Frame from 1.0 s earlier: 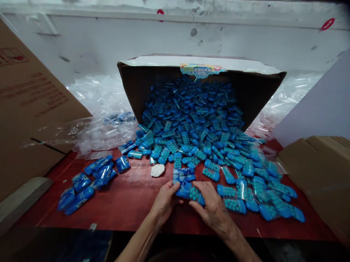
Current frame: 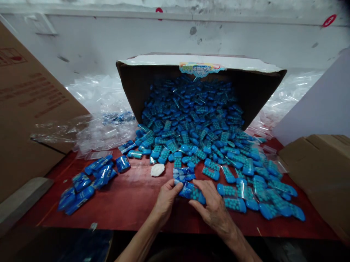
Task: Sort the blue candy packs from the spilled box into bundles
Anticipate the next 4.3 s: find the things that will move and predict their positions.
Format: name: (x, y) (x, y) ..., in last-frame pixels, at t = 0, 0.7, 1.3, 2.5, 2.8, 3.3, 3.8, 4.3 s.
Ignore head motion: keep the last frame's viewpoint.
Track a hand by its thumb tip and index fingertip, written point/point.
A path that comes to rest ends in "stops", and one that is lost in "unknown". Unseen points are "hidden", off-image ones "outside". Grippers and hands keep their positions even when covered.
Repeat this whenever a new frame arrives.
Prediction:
blue candy pack: (195, 194) (185, 191) (183, 192) (170, 188) (119, 178) stops
blue printed label sleeve: (185, 191) (182, 188) (182, 189) (170, 188) (119, 178) stops
left hand: (181, 182)/(183, 183) (182, 187)/(189, 184) (183, 190)/(191, 186) (167, 188)/(177, 188) (134, 179)/(144, 177) (159, 173)/(161, 167) (157, 180)/(161, 173) (172, 179)/(174, 173)
right hand: (194, 199)/(192, 181) (193, 198)/(190, 179) (191, 205)/(187, 180) (190, 201)/(187, 182) (189, 196)/(185, 184) (194, 190)/(189, 182) (164, 179)/(161, 176) (191, 175)/(188, 170)

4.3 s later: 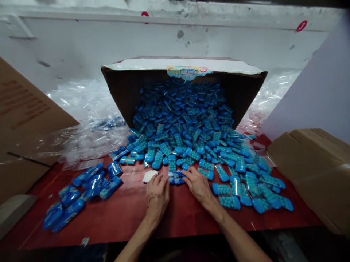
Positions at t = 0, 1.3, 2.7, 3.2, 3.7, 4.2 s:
blue candy pack: (229, 202) (229, 202) (229, 202) (222, 197) (211, 190) (193, 192)
blue printed label sleeve: (176, 178) (177, 178) (179, 180) (178, 185) stops
left hand: (168, 183)/(170, 177) (163, 184)/(166, 179) (179, 180)/(180, 185) (175, 182)/(176, 187) (172, 184)/(174, 189) (173, 185)/(176, 191)
right hand: (187, 178)/(184, 173) (183, 176)/(183, 178) (184, 176)/(183, 184) (227, 202)/(223, 192) (213, 196)/(207, 184) (194, 200)/(188, 184)

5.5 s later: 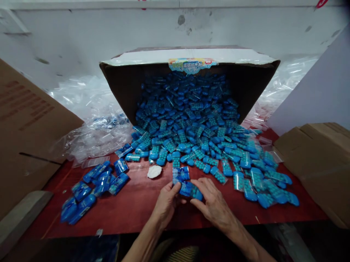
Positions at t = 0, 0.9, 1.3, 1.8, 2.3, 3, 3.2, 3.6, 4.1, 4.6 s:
blue candy pack: (195, 192) (183, 188) (186, 189) (185, 189) (183, 188) (121, 192) (104, 193) stops
blue printed label sleeve: (185, 189) (181, 184) (182, 186) (183, 188) (182, 188) (120, 193) (103, 194) stops
left hand: (180, 183)/(184, 184) (178, 179)/(181, 177) (183, 187)/(188, 186) (187, 190)/(191, 187) (187, 191)/(192, 188) (103, 186)/(117, 177) (136, 185)/(138, 182) (178, 180)/(176, 179) (181, 176)/(181, 177) (185, 176)/(184, 178)
right hand: (196, 199)/(190, 182) (190, 197)/(189, 187) (192, 194)/(191, 183) (194, 195)/(191, 179) (192, 194)/(190, 181) (189, 180)/(185, 175) (185, 174)/(182, 173) (186, 173)/(183, 174) (184, 173)/(182, 174) (187, 175)/(186, 180)

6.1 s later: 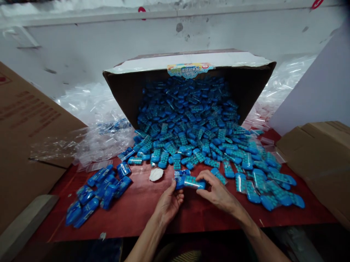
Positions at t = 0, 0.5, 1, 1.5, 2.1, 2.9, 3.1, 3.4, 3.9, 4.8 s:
left hand: (177, 181)/(178, 186) (175, 180)/(178, 185) (174, 180)/(177, 185) (174, 180)/(176, 182) (174, 179)/(175, 180) (173, 181)/(175, 185) (173, 181)/(175, 186) (173, 182)/(176, 186) (175, 183)/(176, 185) (184, 186)/(184, 187)
right hand: (200, 190)/(196, 183) (200, 192)/(196, 186) (200, 194)/(195, 186) (200, 193)/(196, 187) (200, 193)/(197, 186) (200, 192)/(199, 187) (200, 192)/(199, 187) (201, 192)/(198, 187) (200, 193)/(198, 189) (189, 187)/(188, 177)

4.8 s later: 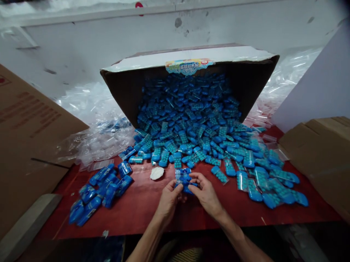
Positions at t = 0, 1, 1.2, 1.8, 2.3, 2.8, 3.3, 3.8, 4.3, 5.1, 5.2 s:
blue candy pack: (191, 188) (202, 185) (199, 188) (195, 190) (188, 194) (186, 190) (186, 188) (183, 187) (130, 173) stops
blue printed label sleeve: (183, 185) (181, 184) (181, 186) (183, 186) (179, 184) (182, 185) (185, 187) (183, 187) (130, 173) stops
left hand: (184, 185)/(184, 186) (176, 185)/(178, 191) (177, 186)/(178, 191) (180, 187)/(182, 186) (180, 186)/(183, 186) (185, 191)/(190, 187) (189, 194)/(195, 189) (186, 194)/(191, 191) (147, 179)/(147, 173) (159, 178)/(161, 169) (160, 177)/(162, 168)
right hand: (189, 186)/(188, 176) (204, 191)/(201, 181) (203, 196)/(198, 184) (198, 197)/(195, 185) (194, 197)/(190, 187) (192, 198)/(191, 177) (193, 199)/(189, 180) (190, 196)/(185, 185) (182, 194)/(178, 189) (171, 186)/(167, 185) (182, 182)/(179, 181)

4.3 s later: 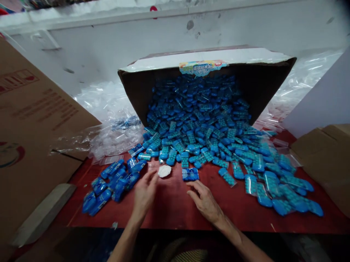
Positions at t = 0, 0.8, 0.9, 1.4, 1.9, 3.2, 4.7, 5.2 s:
blue candy pack: (227, 177) (227, 177) (227, 177) (227, 177) (227, 177) (224, 172) (211, 176) (210, 177)
blue printed label sleeve: (190, 174) (190, 174) (190, 174) (190, 175) (187, 176) (191, 180) stops
left hand: (157, 175)/(157, 169) (167, 175)/(169, 167) (168, 174)/(170, 166) (183, 182)/(184, 177) (187, 179)/(184, 176) (190, 180)/(191, 186) (186, 184)/(190, 190) (185, 184)/(188, 188)
right hand: (190, 192)/(186, 187) (179, 184)/(175, 183) (190, 181)/(186, 180) (196, 176)/(196, 175) (195, 175)/(193, 178) (222, 176)/(224, 166) (217, 179)/(218, 168) (216, 181)/(217, 170)

